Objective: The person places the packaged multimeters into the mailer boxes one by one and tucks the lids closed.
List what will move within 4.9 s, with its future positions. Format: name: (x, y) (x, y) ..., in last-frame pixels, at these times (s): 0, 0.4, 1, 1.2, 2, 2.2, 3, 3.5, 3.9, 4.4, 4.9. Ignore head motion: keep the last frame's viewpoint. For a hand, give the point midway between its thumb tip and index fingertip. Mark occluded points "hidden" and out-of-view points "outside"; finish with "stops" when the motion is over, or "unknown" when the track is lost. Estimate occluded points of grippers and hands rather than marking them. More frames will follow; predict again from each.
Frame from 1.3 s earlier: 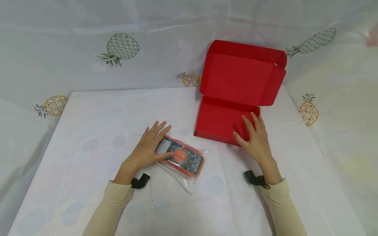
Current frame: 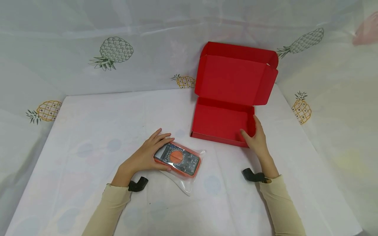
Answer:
orange multimeter in clear plastic bag: (177, 158) (177, 158) (177, 158) (177, 158) (178, 158) (178, 158) (177, 158) (176, 155) (177, 153) (178, 145) (182, 142)
left hand: (173, 155) (172, 156) (173, 157) (174, 157) (173, 158) (172, 158) (172, 159) (170, 156) (171, 155) (171, 148) (175, 147)

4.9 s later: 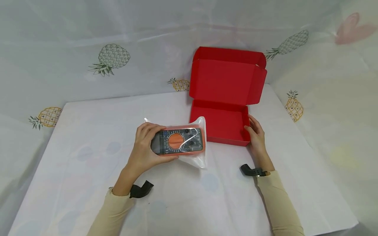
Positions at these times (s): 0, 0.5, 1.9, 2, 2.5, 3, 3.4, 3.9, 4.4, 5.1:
orange multimeter in clear plastic bag: (177, 141) (184, 136) (204, 129) (206, 129) (211, 127) (214, 127) (216, 127) (220, 124) (221, 122) (225, 122)
left hand: (171, 145) (177, 140) (198, 131) (199, 131) (205, 129) (209, 129) (211, 128) (214, 125) (216, 122) (220, 123)

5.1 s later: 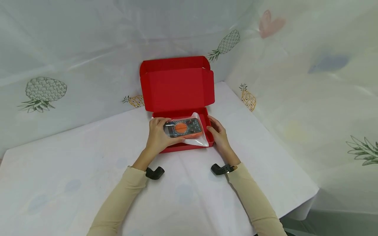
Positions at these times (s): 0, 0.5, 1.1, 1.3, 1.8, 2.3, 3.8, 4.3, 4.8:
left hand: (178, 130) (181, 128) (183, 125) (183, 126) (182, 127) (181, 126) (176, 117) (159, 112) (134, 100)

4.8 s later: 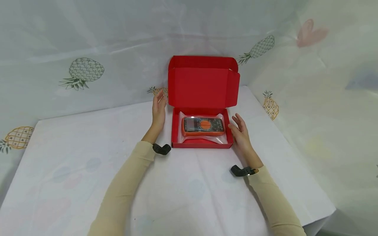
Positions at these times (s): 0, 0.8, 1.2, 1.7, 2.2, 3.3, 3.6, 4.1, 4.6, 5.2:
left hand: (163, 93) (165, 84) (168, 80) (167, 73) (171, 74) (171, 78) (170, 79) (168, 81) (167, 78) (170, 83)
right hand: (236, 118) (242, 102) (241, 89) (243, 78) (240, 79) (238, 84) (239, 85) (241, 87) (243, 83) (243, 86)

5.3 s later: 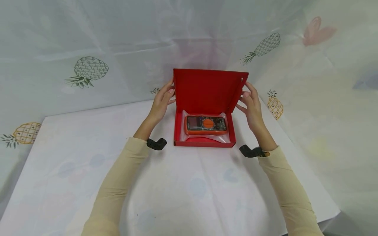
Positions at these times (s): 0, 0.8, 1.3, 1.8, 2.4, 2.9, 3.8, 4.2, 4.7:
red cardboard mailer box: (207, 108) (207, 111) (207, 114) (208, 116) (207, 118) (207, 120) (206, 121) stops
left hand: (173, 83) (173, 88) (173, 89) (172, 93) (172, 98) (172, 101) (173, 104) (173, 113) (173, 119)
right hand: (246, 87) (247, 93) (251, 91) (250, 94) (250, 102) (249, 107) (250, 108) (247, 117) (246, 122)

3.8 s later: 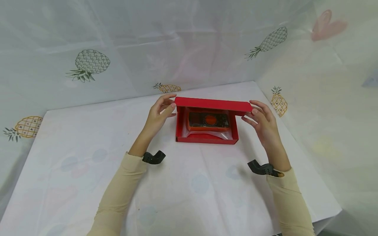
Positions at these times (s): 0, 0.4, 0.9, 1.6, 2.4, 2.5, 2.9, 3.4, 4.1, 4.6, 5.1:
red cardboard mailer box: (209, 118) (209, 119) (208, 120) (208, 122) (207, 124) stops
left hand: (175, 100) (175, 109) (175, 115) (175, 126) (176, 137) (176, 138) (176, 139) (176, 140) (176, 138) (179, 134) (179, 136)
right hand: (254, 105) (251, 114) (250, 119) (247, 131) (244, 140) (244, 141) (243, 144) (243, 144) (241, 144) (237, 138) (236, 140)

